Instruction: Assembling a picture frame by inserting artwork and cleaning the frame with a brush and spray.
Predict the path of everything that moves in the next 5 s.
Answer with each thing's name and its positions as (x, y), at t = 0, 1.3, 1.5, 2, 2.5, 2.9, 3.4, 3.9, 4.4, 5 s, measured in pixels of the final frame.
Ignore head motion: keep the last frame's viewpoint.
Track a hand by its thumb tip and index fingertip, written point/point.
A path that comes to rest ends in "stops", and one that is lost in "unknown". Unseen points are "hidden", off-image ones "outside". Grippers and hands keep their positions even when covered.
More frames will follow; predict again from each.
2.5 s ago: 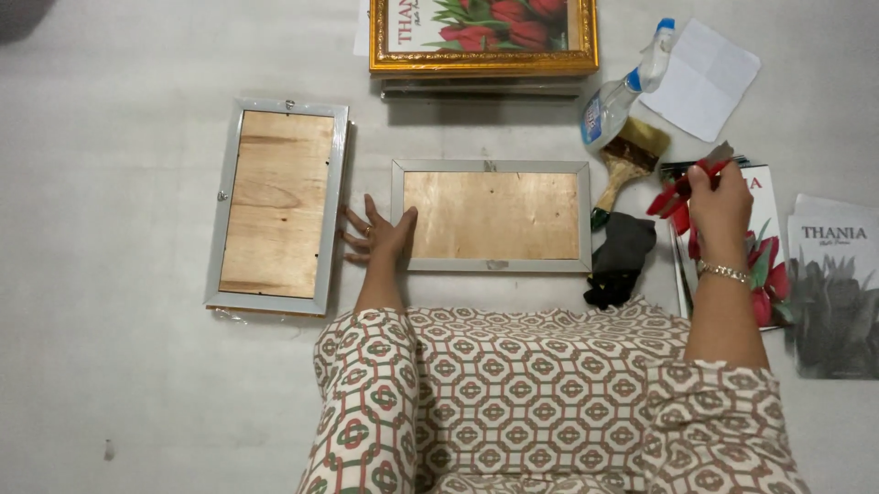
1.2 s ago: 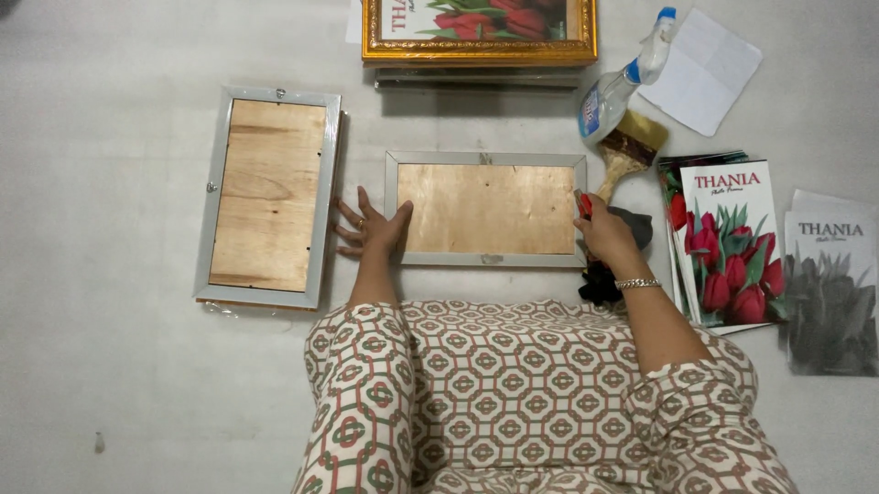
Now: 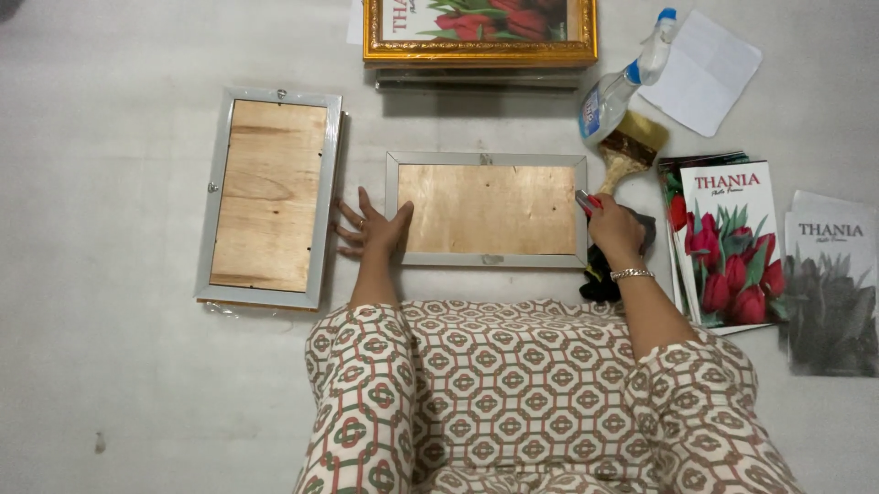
red utility knife: (589, 203) (640, 186) (593, 190) (551, 156) (541, 151) (601, 201) (612, 213) (621, 209) stops
plywood backing board: (488, 210) (527, 164) (493, 160) (462, 147) (451, 101) stops
left hand: (412, 199)/(358, 189) (385, 195)/(360, 191) (395, 195)/(359, 189) (393, 210)/(357, 183) (397, 195)/(360, 189) (412, 201)/(359, 190) (413, 204)/(355, 191) (409, 208)/(355, 190) (414, 206)/(356, 190) (414, 203)/(353, 188)
right hand: (598, 209)/(593, 200) (632, 171)/(639, 172) (592, 161)/(594, 162) (550, 137)/(558, 135) (562, 120)/(560, 134) (597, 212)/(608, 209) (606, 211)/(631, 202) (573, 205)/(580, 191) (534, 225)/(544, 198) (547, 216)/(562, 192)

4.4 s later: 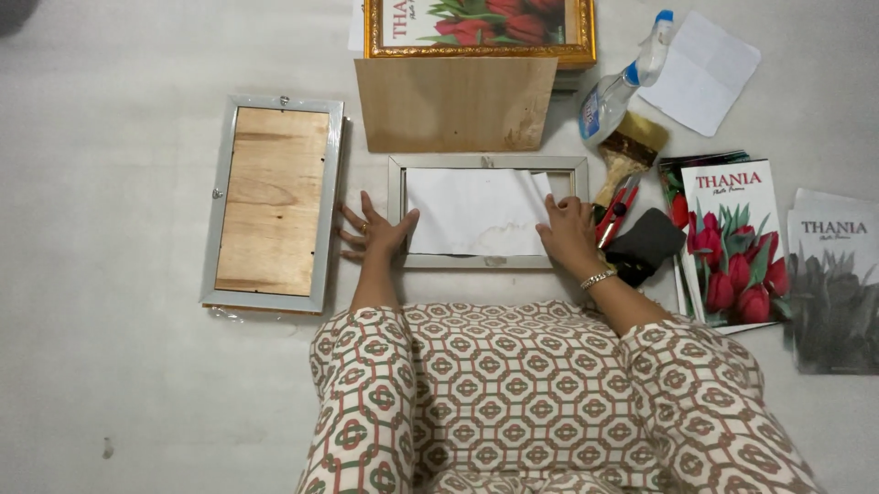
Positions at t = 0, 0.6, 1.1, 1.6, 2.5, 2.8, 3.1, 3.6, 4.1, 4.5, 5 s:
white paper insert sheet: (479, 213) (495, 207) (585, 199) (811, 234) (820, 294) stops
silver picture frame: (488, 211) (488, 211) (488, 211) (480, 195) (483, 203) (484, 206) (481, 207) (484, 215) stops
wide paint brush: (626, 154) (626, 154) (626, 154) (626, 154) (626, 154) (626, 154) (626, 154) (626, 154) (622, 152) (629, 149) (610, 191)
left hand: (418, 207)/(360, 192) (417, 204)/(357, 190) (406, 201)/(356, 191) (395, 198)/(374, 192) (382, 204)/(369, 202) (391, 210)/(373, 208) (400, 214)/(382, 209) (397, 226)/(381, 211) (397, 226)/(383, 222) stops
right hand: (537, 226)/(547, 199) (551, 217)/(566, 192) (664, 205)/(666, 194) (813, 301)/(832, 304) (695, 173)/(699, 161) (562, 221)/(578, 206) (567, 224)/(581, 205) (589, 186)/(606, 176) (588, 201)/(591, 192) (608, 197)/(614, 185) (637, 161)/(658, 145)

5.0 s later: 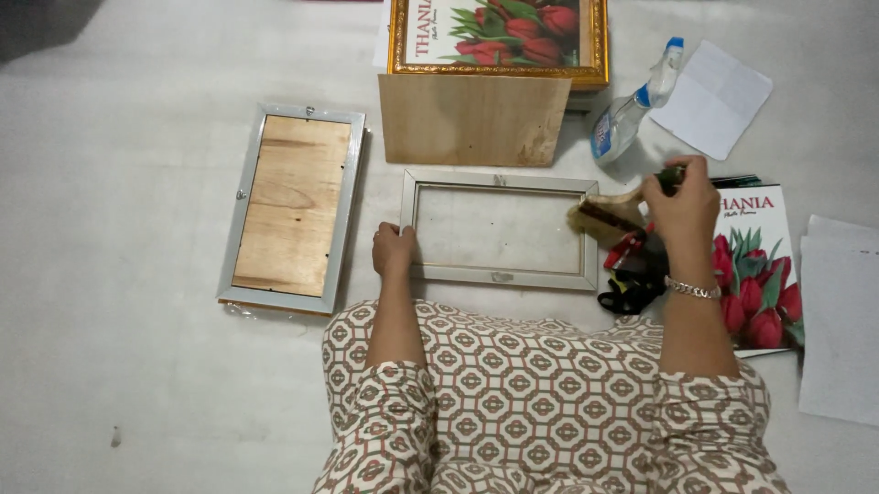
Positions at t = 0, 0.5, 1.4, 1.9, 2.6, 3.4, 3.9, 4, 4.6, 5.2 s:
wide paint brush: (621, 210) (600, 212) (551, 211) (514, 234) (473, 204) (427, 217) (417, 174) (405, 186) (576, 192) (594, 224)
left hand: (407, 229)/(398, 234) (408, 230)/(399, 232) (407, 229)/(399, 232) (405, 226)/(400, 232) (398, 214)/(401, 229) (388, 205)/(400, 225) stops
right hand: (650, 181)/(671, 166) (593, 218)/(594, 200) (541, 212)/(560, 211) (516, 235)/(519, 222) (478, 207)/(488, 196) (437, 218)/(442, 209) (435, 182)/(438, 174) (426, 199)/(419, 184) (612, 207)/(600, 189) (600, 207)/(614, 223)

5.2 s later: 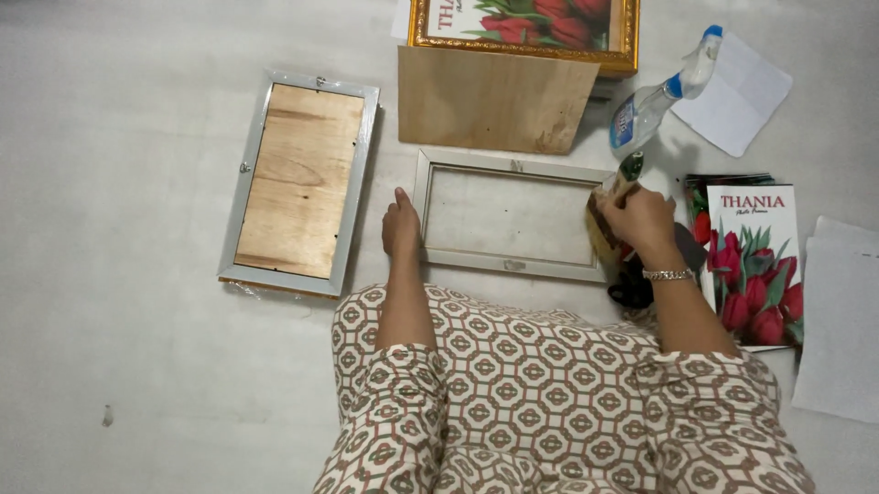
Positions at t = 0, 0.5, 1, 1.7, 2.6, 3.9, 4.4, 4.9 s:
wide paint brush: (611, 213) (618, 247) (492, 234) (458, 148) (594, 160) (478, 212) (584, 192) (542, 227)
left hand: (397, 189)/(401, 209) (398, 190)/(403, 208) (385, 184)/(396, 200) (373, 186)/(399, 191) (428, 213)/(414, 207) (395, 184)/(414, 200) stops
right hand: (610, 198)/(622, 215) (606, 247)/(613, 237) (493, 245)/(492, 233) (455, 156)/(462, 151) (573, 163)/(599, 154) (477, 218)/(487, 198) (573, 191)/(587, 189) (550, 223)/(548, 203)

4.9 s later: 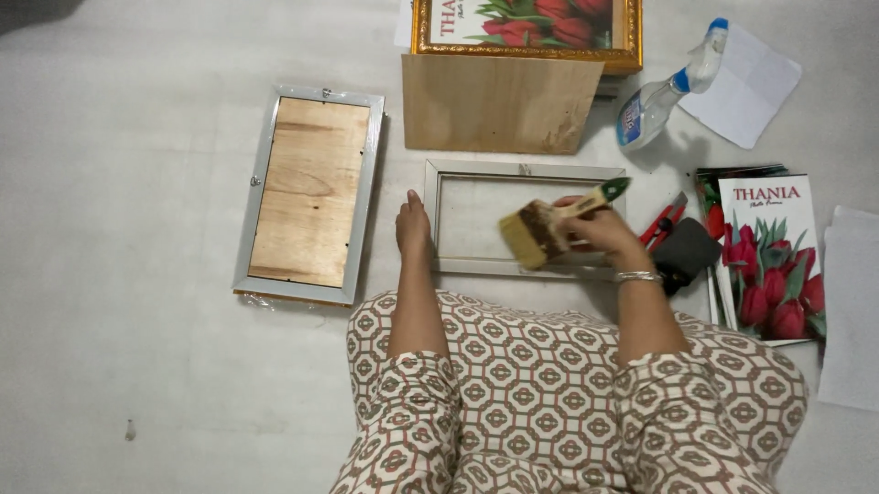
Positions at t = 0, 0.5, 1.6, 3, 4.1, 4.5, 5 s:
wide paint brush: (554, 226) (638, 200) (679, 150) (691, 164) stops
clear spray bottle with blue nozzle: (663, 95) (663, 95) (663, 95) (663, 240) (663, 242) (675, 163) (673, 95)
left hand: (409, 192)/(421, 206) (439, 217)/(421, 213) (432, 209)/(417, 209) stops
right hand: (561, 222)/(558, 202) (634, 205)/(641, 185) (664, 198)/(652, 173) (606, 209)/(635, 224) (611, 224)/(626, 216) (687, 141)/(699, 92) (667, 109)/(712, 66)

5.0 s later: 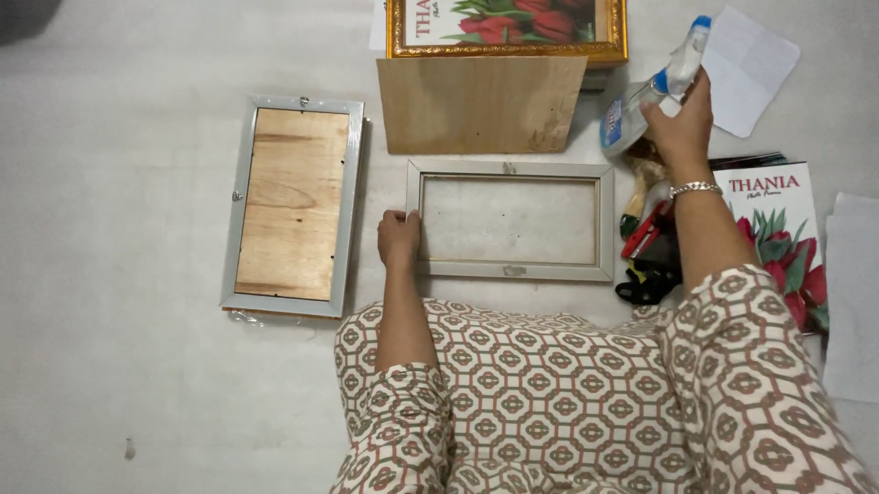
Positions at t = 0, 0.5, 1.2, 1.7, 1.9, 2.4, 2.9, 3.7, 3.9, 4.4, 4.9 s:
dark gray cloth: (652, 270) (671, 267) (599, 252) (470, 252) (454, 250) (580, 258) (507, 254) (527, 257) (441, 244) (570, 252) (449, 230)
right hand: (648, 109)/(690, 65) (680, 217)/(721, 227) (598, 238)/(590, 211) (463, 272)/(451, 251) (445, 268)/(430, 253) (586, 266)/(578, 253) (501, 264)/(492, 242) (533, 274)/(517, 243) (446, 264)/(432, 233) (575, 234)/(577, 208) (449, 242)/(445, 217)

